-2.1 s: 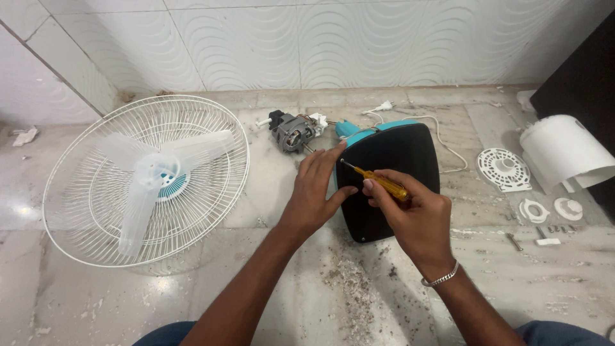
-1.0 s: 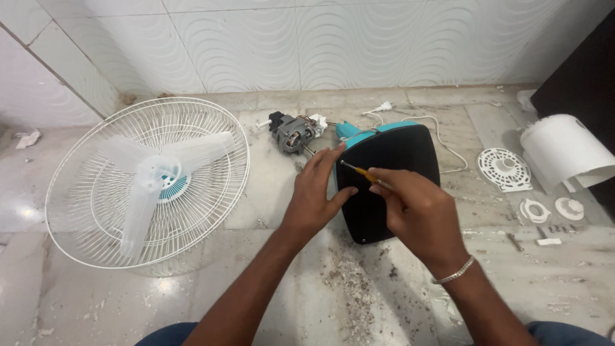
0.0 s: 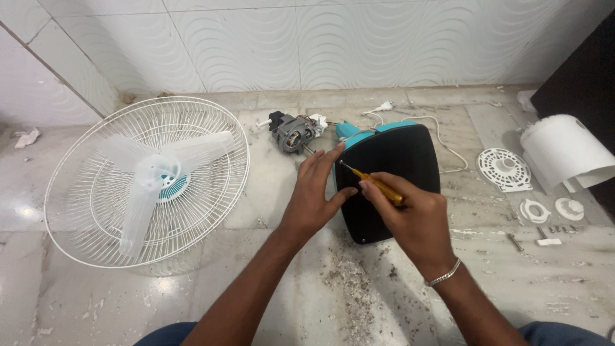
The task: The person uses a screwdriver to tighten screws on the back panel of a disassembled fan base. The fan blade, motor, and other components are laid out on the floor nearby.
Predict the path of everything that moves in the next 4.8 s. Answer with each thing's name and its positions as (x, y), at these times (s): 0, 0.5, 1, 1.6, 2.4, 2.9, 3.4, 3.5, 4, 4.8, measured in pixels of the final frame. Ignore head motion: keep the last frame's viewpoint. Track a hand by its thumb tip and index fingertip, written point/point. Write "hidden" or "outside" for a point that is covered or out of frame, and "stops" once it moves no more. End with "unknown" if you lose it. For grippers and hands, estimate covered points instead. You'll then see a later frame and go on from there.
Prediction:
yellow-handled screwdriver: (373, 183) (359, 178) (380, 172) (373, 182) (371, 183) (371, 183) (370, 183) (369, 184) (359, 176) (376, 181)
right hand: (367, 188)/(372, 173) (372, 191)/(362, 173) (381, 180)/(382, 160) (367, 185)/(367, 174) (364, 188)/(366, 175) (365, 187)/(367, 175) (363, 187)/(366, 176) (364, 187)/(367, 177) (382, 192)/(365, 170) (371, 182)/(374, 173)

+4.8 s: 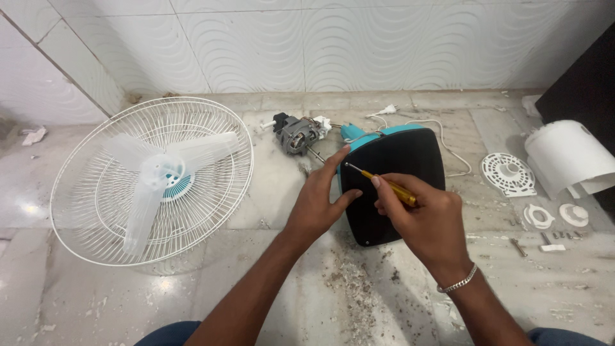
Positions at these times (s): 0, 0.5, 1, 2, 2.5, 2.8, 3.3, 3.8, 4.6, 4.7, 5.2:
yellow-handled screwdriver: (382, 184) (382, 186) (382, 186) (372, 186) (363, 181) (396, 179) (390, 184) (381, 186) (367, 179) (370, 180) (384, 188)
right hand: (378, 184)/(380, 175) (376, 188)/(378, 176) (376, 189)/(378, 176) (368, 193)/(373, 177) (377, 196)/(369, 184) (391, 188)/(393, 170) (388, 184)/(385, 176) (377, 189)/(377, 176) (391, 198)/(373, 179) (385, 195)/(377, 178) (379, 188)/(380, 180)

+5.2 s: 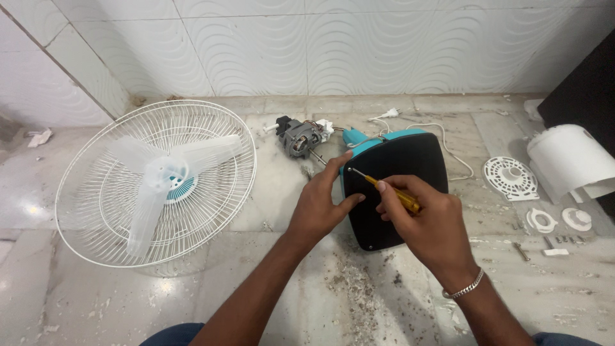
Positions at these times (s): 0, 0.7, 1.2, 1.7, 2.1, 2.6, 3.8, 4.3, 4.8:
yellow-handled screwdriver: (386, 189) (380, 190) (368, 183) (393, 182) (384, 189) (382, 189) (404, 176) stops
right hand: (382, 190)/(382, 182) (376, 194)/(378, 185) (379, 200)/(374, 183) (388, 187)/(389, 174) (380, 192)/(377, 182) (378, 192)/(377, 180) (400, 180)/(399, 168) stops

